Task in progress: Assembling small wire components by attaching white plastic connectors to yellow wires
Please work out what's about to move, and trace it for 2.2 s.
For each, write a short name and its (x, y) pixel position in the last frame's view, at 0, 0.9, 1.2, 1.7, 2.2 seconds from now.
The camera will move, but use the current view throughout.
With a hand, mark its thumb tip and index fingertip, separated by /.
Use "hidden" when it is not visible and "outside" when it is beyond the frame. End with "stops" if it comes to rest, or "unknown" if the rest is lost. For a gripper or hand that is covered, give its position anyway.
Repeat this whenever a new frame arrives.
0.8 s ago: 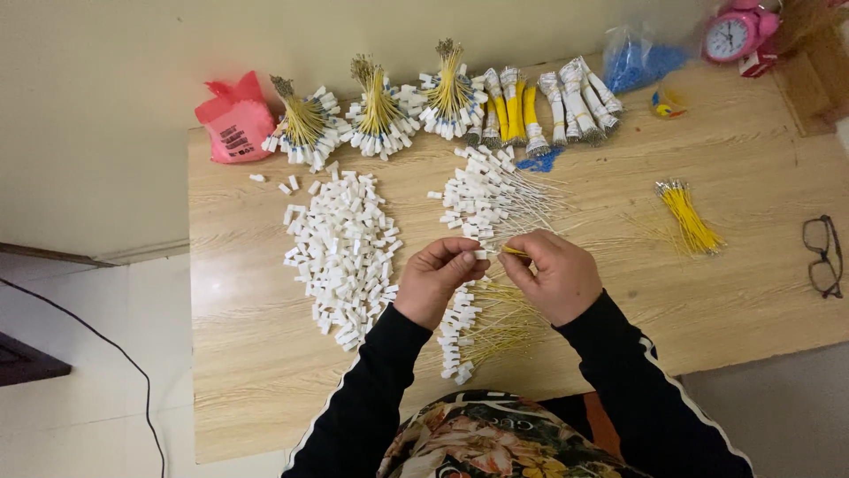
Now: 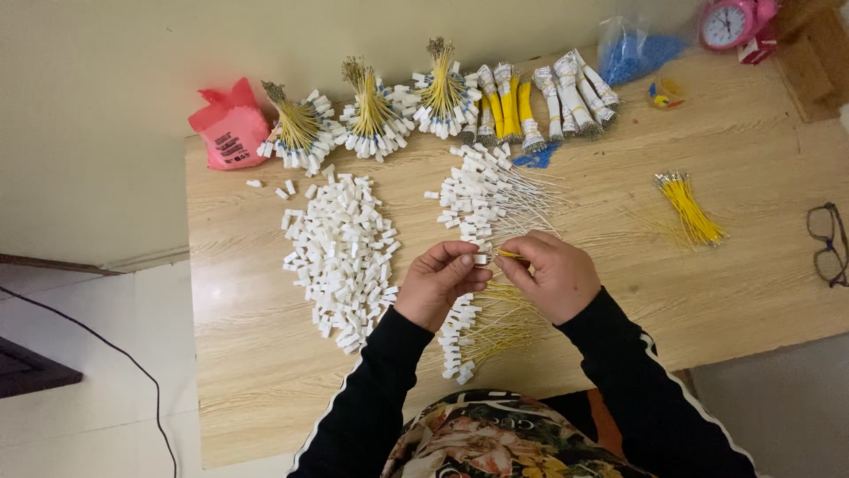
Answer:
white plastic connector with wire: (482, 259) (482, 273) stops
small bunch of yellow wires: (509, 255) (500, 270) (566, 232) (533, 240) (509, 234)
white plastic connector with wire: hidden (468, 251) (468, 251) (478, 240) (475, 221)
left hand: (470, 259)/(475, 251) (476, 271)/(475, 265) (472, 278)/(474, 273) (480, 250)/(473, 237) (473, 227)/(472, 214)
right hand: (502, 257)/(502, 252) (491, 275)/(492, 270) (556, 237)/(552, 246) (534, 247)/(533, 239) (509, 237)/(508, 236)

